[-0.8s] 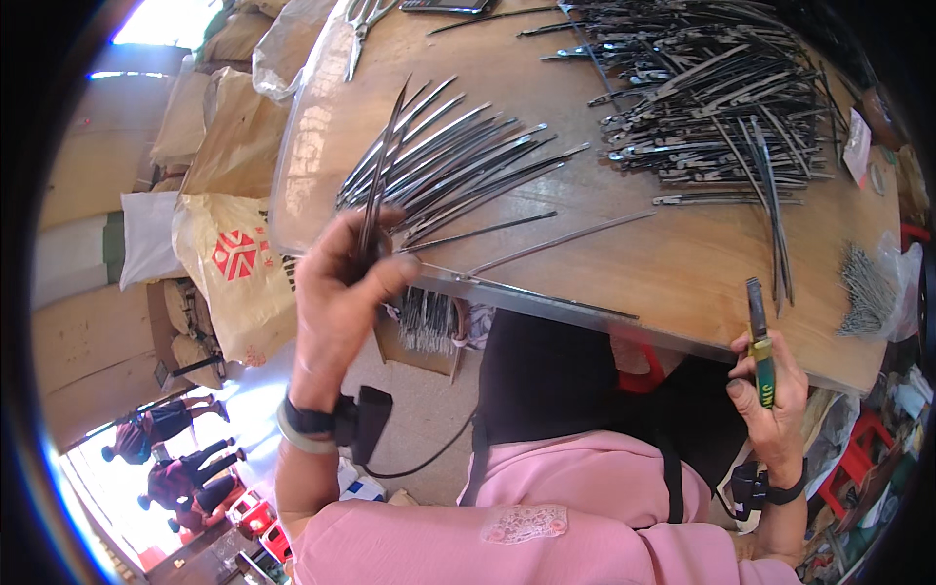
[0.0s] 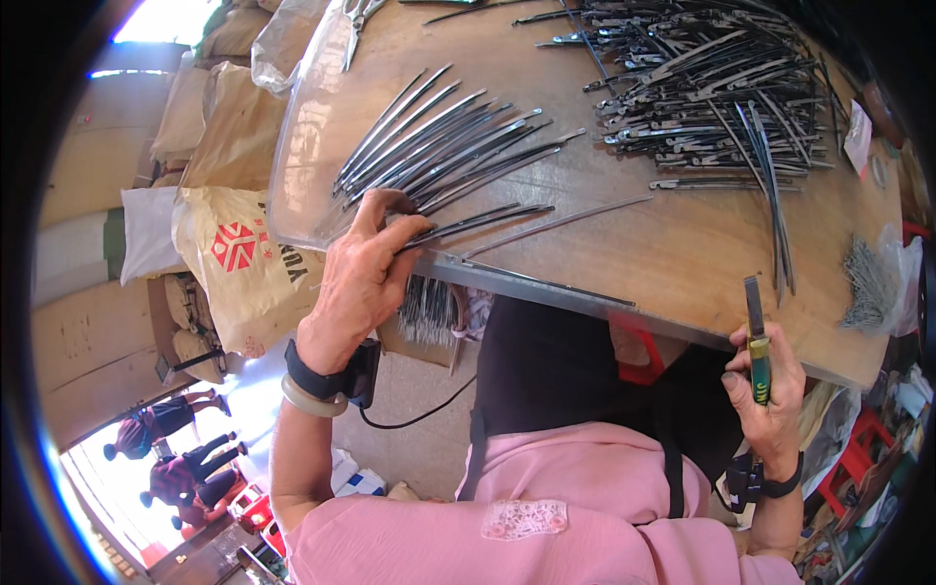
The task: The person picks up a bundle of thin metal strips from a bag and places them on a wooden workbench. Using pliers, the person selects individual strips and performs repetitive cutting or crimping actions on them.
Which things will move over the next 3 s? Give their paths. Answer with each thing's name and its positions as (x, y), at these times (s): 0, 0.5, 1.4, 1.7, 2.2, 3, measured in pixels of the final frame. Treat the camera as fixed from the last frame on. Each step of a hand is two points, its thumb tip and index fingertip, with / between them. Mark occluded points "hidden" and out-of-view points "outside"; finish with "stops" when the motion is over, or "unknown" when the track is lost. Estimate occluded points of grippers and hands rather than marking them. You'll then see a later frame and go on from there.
pliers with yellow-green handles: (758, 342) (752, 344) (786, 328) (902, 275) (854, 238) hidden
small bunch of dark metal strips: (471, 224) (469, 179) hidden hidden hidden hidden
long dark metal strip: hidden hidden hidden hidden (684, 60) (656, 97)
left hand: (412, 248)/(423, 222) (413, 224)/(410, 211) (583, 182)/(592, 151) (661, 156)/(681, 108) (643, 82)/(635, 70) (576, 174)/(567, 175)
right hand: (724, 373)/(740, 357) (721, 374)/(738, 350) (756, 383)/(771, 343) (876, 307)/(880, 297) (858, 283)/(863, 264) unknown

